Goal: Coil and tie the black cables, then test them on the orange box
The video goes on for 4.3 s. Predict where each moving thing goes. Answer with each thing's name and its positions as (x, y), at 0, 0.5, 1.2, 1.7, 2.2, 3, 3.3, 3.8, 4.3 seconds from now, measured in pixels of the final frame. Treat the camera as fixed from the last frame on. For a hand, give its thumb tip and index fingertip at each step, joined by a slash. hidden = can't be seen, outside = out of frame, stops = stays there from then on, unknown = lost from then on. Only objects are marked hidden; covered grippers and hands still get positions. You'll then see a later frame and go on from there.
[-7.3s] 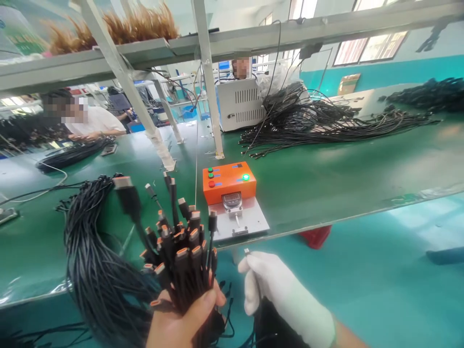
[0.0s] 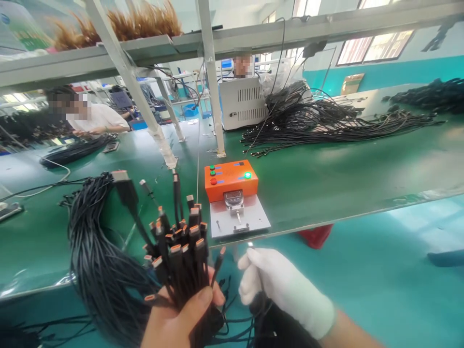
bundle of black USB cables: (183, 266) (199, 265) (188, 266) (192, 263) (196, 260) (191, 265) (192, 268) (192, 265) (192, 263)
black USB cable: hidden (235, 284) (248, 273) (248, 266) (253, 277) hidden hidden hidden hidden
left hand: (211, 282)/(212, 275) (223, 284)/(219, 279) (220, 279)/(216, 281) unknown
right hand: (252, 247)/(242, 265) (235, 276)/(224, 269) (245, 237)/(235, 247) (244, 232)/(235, 243) (252, 245)/(242, 260) (247, 240)/(238, 245) (243, 237)/(235, 244) (241, 233)/(235, 240) (246, 250)/(242, 261)

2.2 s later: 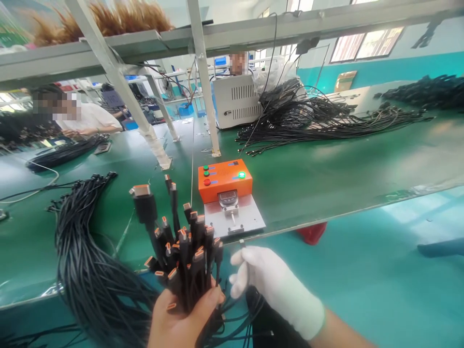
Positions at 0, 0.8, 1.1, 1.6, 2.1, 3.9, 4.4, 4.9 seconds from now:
bundle of black USB cables: (188, 266) (183, 272) (184, 275) (184, 272) (184, 270) hidden hidden (174, 273)
black USB cable: hidden hidden hidden hidden hidden (242, 267) (241, 264) (260, 274)
left hand: (218, 284)/(213, 286) (215, 284)/(207, 267) (216, 285)/(211, 287) unknown
right hand: (247, 247)/(237, 263) (242, 243)/(233, 248) (238, 240)/(230, 246) (236, 236)/(230, 243) (241, 253)/(237, 264) (235, 234)/(232, 243) (234, 233)/(229, 241) (275, 275)/(259, 251)

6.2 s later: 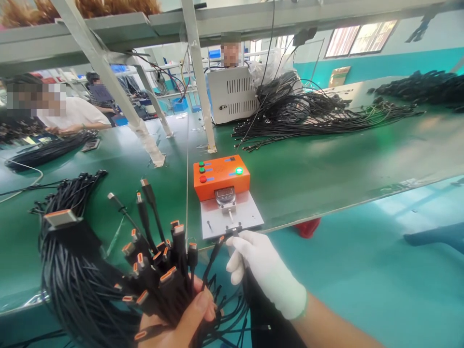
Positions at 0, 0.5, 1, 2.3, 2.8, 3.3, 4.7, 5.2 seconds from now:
black USB cable: hidden hidden hidden (241, 270) (241, 266) (253, 291) hidden hidden
right hand: (234, 237)/(228, 247) (232, 234)/(227, 243) (252, 254)/(255, 254) (233, 237)/(236, 252) (232, 233)/(235, 249) (241, 260)/(238, 272) (234, 232)/(227, 243) (237, 240)/(229, 251)

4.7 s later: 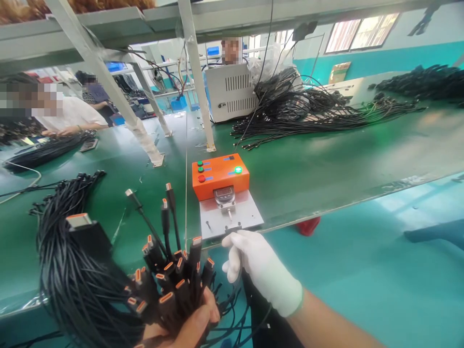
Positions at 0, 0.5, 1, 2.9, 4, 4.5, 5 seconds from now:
bundle of black USB cables: hidden hidden (187, 288) (183, 293) (164, 285) (169, 281) (173, 278)
black USB cable: hidden hidden (224, 283) (258, 280) hidden hidden hidden
black USB cable: hidden hidden hidden hidden (241, 271) (239, 269) (255, 280)
right hand: (233, 233)/(226, 243) (237, 240)/(228, 252) (240, 282)/(232, 260) (268, 253)/(267, 234) (231, 238)/(233, 248) (231, 233)/(234, 243) (244, 256)/(249, 255)

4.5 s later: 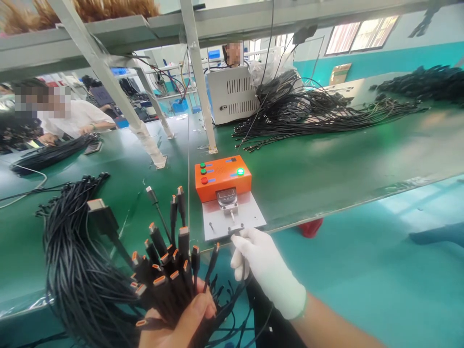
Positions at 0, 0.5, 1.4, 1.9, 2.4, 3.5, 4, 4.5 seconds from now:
bundle of black USB cables: (174, 282) (178, 279) (171, 287) hidden hidden (189, 291) (185, 285) (181, 280)
black USB cable: (243, 271) (258, 282) hidden hidden hidden hidden hidden hidden
black USB cable: hidden hidden hidden hidden hidden (244, 274) (244, 268) (253, 291)
right hand: (234, 235)/(237, 244) (247, 258)/(252, 256) (239, 240)/(232, 248) (237, 235)/(229, 242) (241, 245)/(232, 255) (233, 235)/(227, 252) (233, 230)/(226, 247) (242, 252)/(233, 270)

